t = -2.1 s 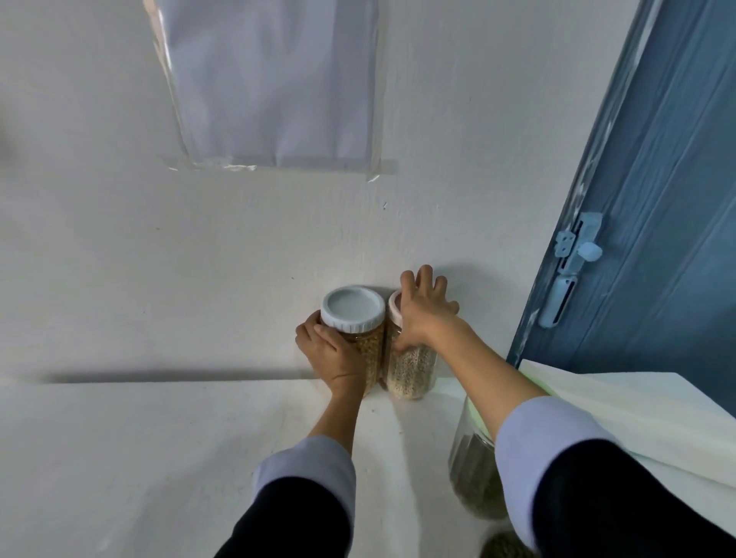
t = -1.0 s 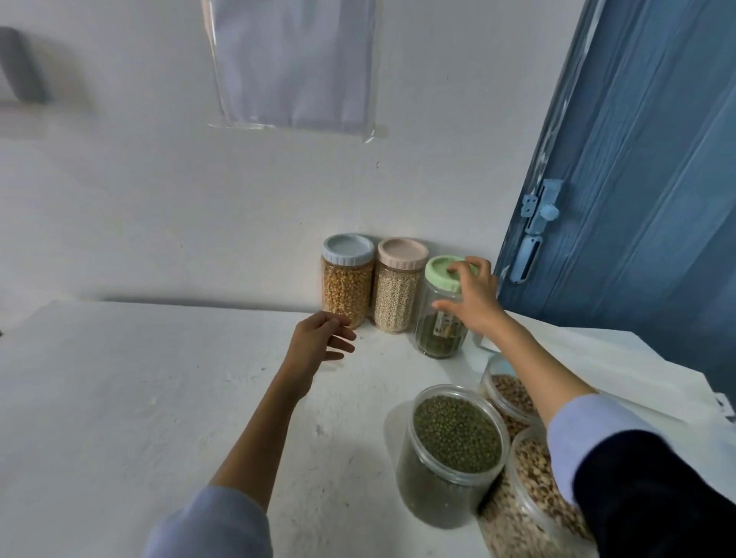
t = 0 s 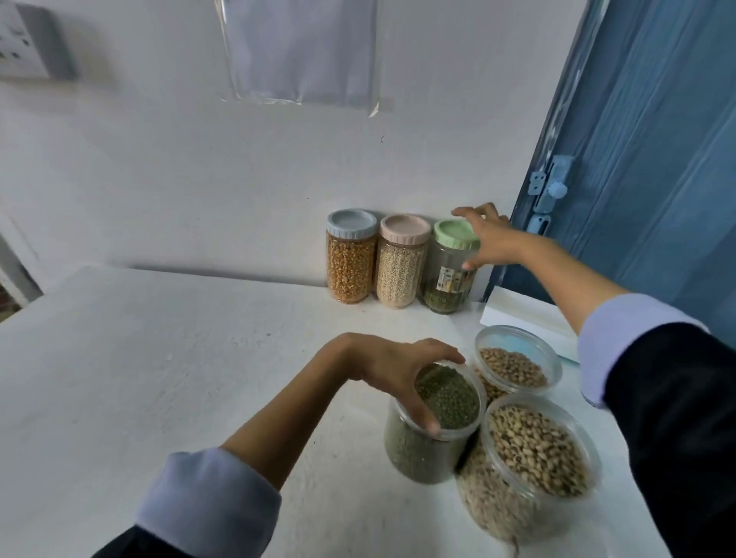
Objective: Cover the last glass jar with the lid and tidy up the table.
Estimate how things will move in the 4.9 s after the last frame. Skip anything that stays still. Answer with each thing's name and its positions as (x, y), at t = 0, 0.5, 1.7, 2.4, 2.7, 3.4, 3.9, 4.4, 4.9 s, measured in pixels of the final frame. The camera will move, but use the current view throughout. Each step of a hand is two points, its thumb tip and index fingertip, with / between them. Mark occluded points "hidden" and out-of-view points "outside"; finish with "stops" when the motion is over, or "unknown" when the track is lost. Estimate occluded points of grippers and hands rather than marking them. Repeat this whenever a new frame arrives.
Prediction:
clear jar of mung beans: (432, 422) (405, 372) (459, 301) (461, 311) stops
clear jar of soybeans: (512, 368) (512, 368) (469, 372) (369, 329) (358, 326) (346, 321) (340, 310) (349, 303) (347, 310)
clear jar of black-eyed peas: (526, 469) (526, 469) (526, 469) (526, 469) (526, 469) (439, 393) (393, 329) (398, 312) (401, 310)
left hand: (433, 422)/(462, 355) (400, 379)/(418, 313) (476, 310)/(444, 273) (390, 308)/(360, 283) (380, 305)/(347, 279) (357, 296)/(334, 274) (344, 314)/(327, 265) (351, 306)/(336, 260) (365, 265)/(383, 243)
right hand: (463, 269)/(452, 210) (496, 303)/(489, 269) (473, 332)/(475, 339) (396, 300)/(402, 311) (481, 414)/(444, 359) (434, 399)/(417, 338) (384, 319)/(383, 282) (391, 303)/(387, 270) (487, 245)/(487, 259)

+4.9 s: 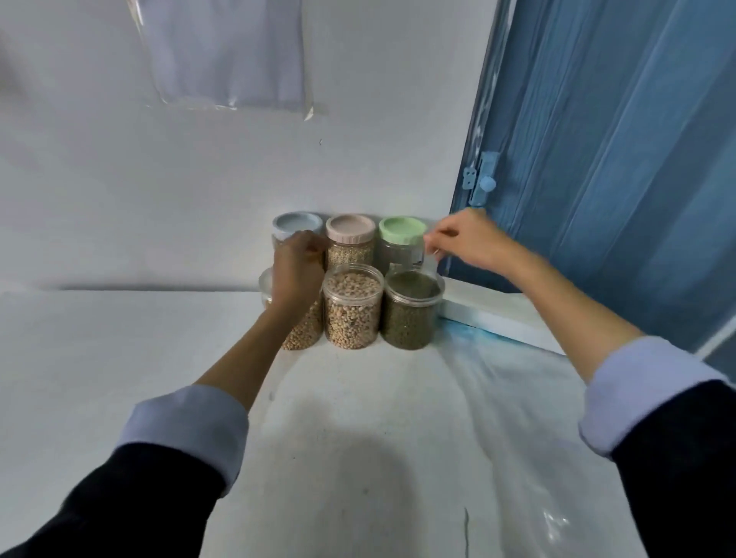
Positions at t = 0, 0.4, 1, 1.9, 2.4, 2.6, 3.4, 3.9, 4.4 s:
stack of clear zip bags with blue seals: (541, 437) (541, 437) (541, 437) outside outside outside (708, 497) (708, 498) (709, 507)
left hand: (309, 266)/(325, 243) (500, 310)/(525, 308) (604, 511)/(576, 445) (506, 474)/(509, 425) (578, 485)/(563, 470) (567, 491)/(545, 433) (498, 488)/(505, 447) (511, 454)/(485, 431) (517, 467)/(482, 444)
right hand: (422, 239)/(423, 252) (601, 281)/(607, 292) outside/(672, 413) (706, 392)/(681, 363) outside/(732, 415) (700, 427)/(680, 384) (688, 401)/(668, 383) (693, 396)/(665, 378) (688, 413)/(670, 401)

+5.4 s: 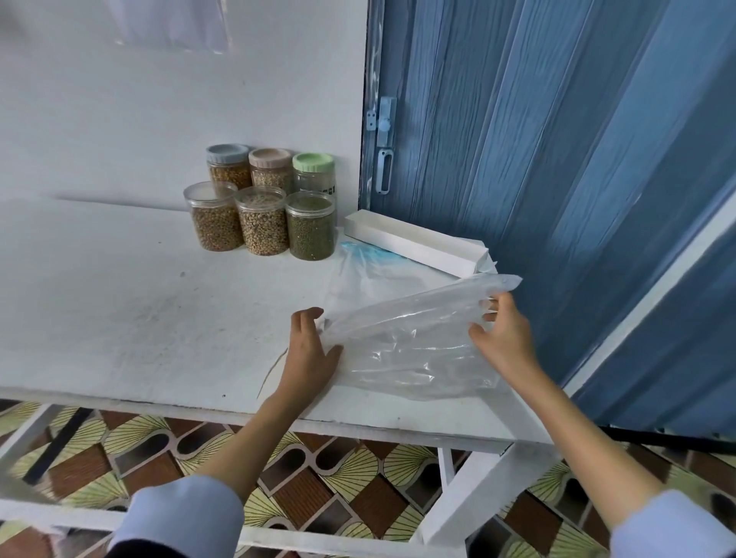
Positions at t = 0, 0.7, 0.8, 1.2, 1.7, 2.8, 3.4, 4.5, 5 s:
stack of clear zip bags with blue seals: (412, 330) (413, 330) (412, 328) (412, 329) (415, 328) (411, 329) (412, 325) (407, 320) (397, 332)
left hand: (334, 346)/(320, 311) (321, 311)/(325, 346) (326, 310)/(337, 332) (338, 377)/(349, 332) (356, 359)/(352, 332) (326, 319)/(335, 352) (360, 360)/(356, 354) (297, 367)/(306, 354) (379, 291)/(374, 281)
right hand: (475, 324)/(484, 297) (480, 302)/(480, 334) (471, 317)/(465, 319) (478, 367)/(457, 329) (499, 349)/(469, 328) (493, 318)/(493, 343) (487, 363)/(477, 344) (543, 372)/(526, 332) (403, 286)/(407, 290)

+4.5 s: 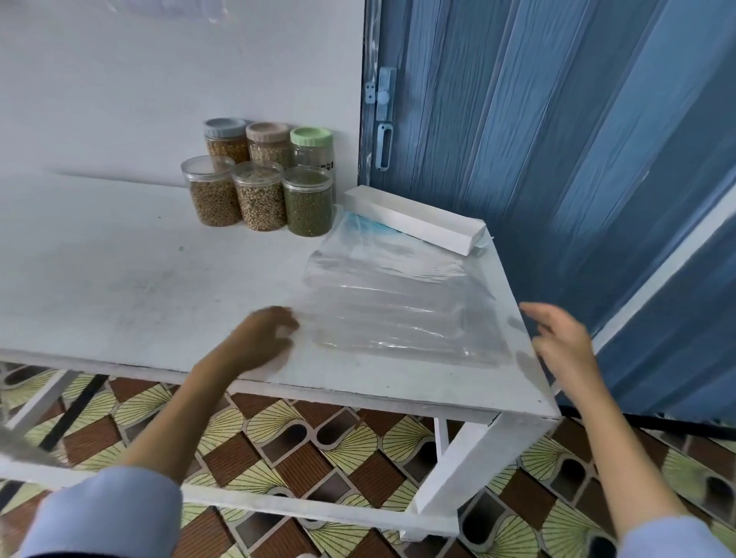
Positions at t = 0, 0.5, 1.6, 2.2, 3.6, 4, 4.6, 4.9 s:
long white cardboard box: (414, 220) (414, 220) (414, 220) (414, 220) (420, 187) (399, 203) stops
stack of clear zip bags with blue seals: (400, 293) (391, 306) (397, 308) (395, 309) (405, 311) (399, 305) (405, 318) (407, 321)
left hand: (290, 337)/(299, 325) (372, 264)/(368, 255) (357, 296)/(343, 291) (377, 261)/(371, 242) (394, 224)/(382, 223) (393, 230)/(381, 229) (374, 231)/(366, 224) (378, 233)/(369, 230)
right hand: (533, 346)/(519, 306) (397, 259)/(401, 264) (431, 306)/(444, 297) (414, 273)/(425, 256) (474, 203)/(471, 206) (456, 221)/(454, 216) (477, 240)/(479, 243) (452, 238)/(455, 232)

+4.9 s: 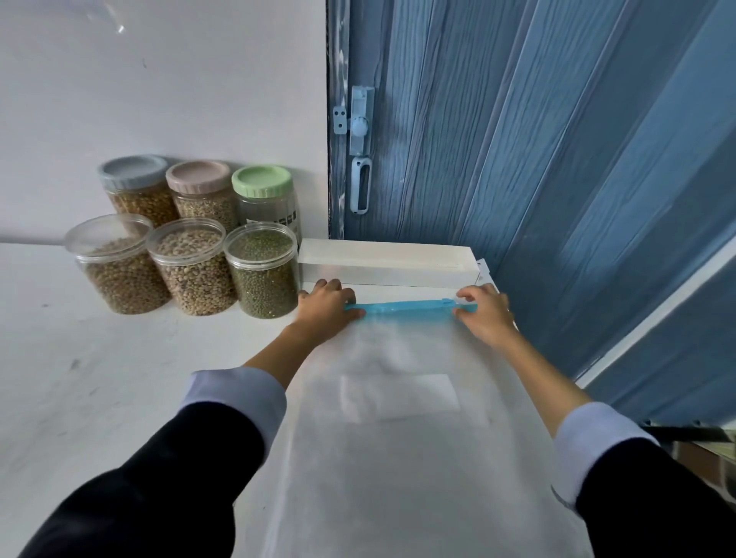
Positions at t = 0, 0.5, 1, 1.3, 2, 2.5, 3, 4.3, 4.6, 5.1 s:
stack of clear zip bags with blue seals: (408, 416) (399, 423) (400, 429) (399, 431) (403, 450) (408, 455) (409, 455) (426, 447) (420, 442) (396, 416)
left hand: (363, 307)/(350, 298) (347, 317)/(348, 297) (346, 317)/(337, 296) (343, 316)/(330, 302) (339, 330)/(329, 311) (339, 340)/(327, 318) (329, 325)/(322, 333) (335, 332)/(337, 320) (332, 320)/(343, 317) (370, 282)/(356, 263)
right hand: (457, 305)/(459, 293) (448, 319)/(447, 310) (453, 325)/(452, 310) (462, 320)/(463, 305) (479, 338)/(478, 334) (477, 333)/(480, 329) (470, 337)/(475, 338) (477, 327)/(487, 313) (468, 319)/(464, 308) (377, 285)/(389, 287)

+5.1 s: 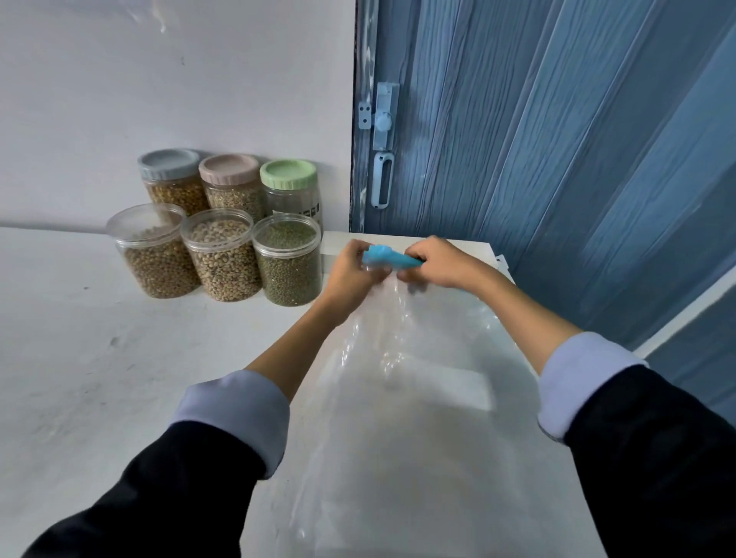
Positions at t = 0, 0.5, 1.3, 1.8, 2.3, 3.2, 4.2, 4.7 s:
stack of clear zip bags with blue seals: (414, 403) (422, 376) (423, 369) (422, 228) (411, 249) (409, 254) (409, 256) (411, 250)
left hand: (391, 272)/(378, 253) (334, 318)/(324, 323) (356, 302)/(347, 306) (310, 199)/(302, 180) (309, 230)/(291, 226) (306, 262)/(311, 249) (302, 260)/(304, 249) (286, 245)/(287, 251)
right hand: (398, 276)/(410, 278) (475, 267)/(481, 272) (508, 309)/(510, 317) (560, 217)/(562, 228) (530, 245)/(533, 248) (522, 279)/(521, 278) (543, 192)/(547, 183) (538, 217)/(542, 215)

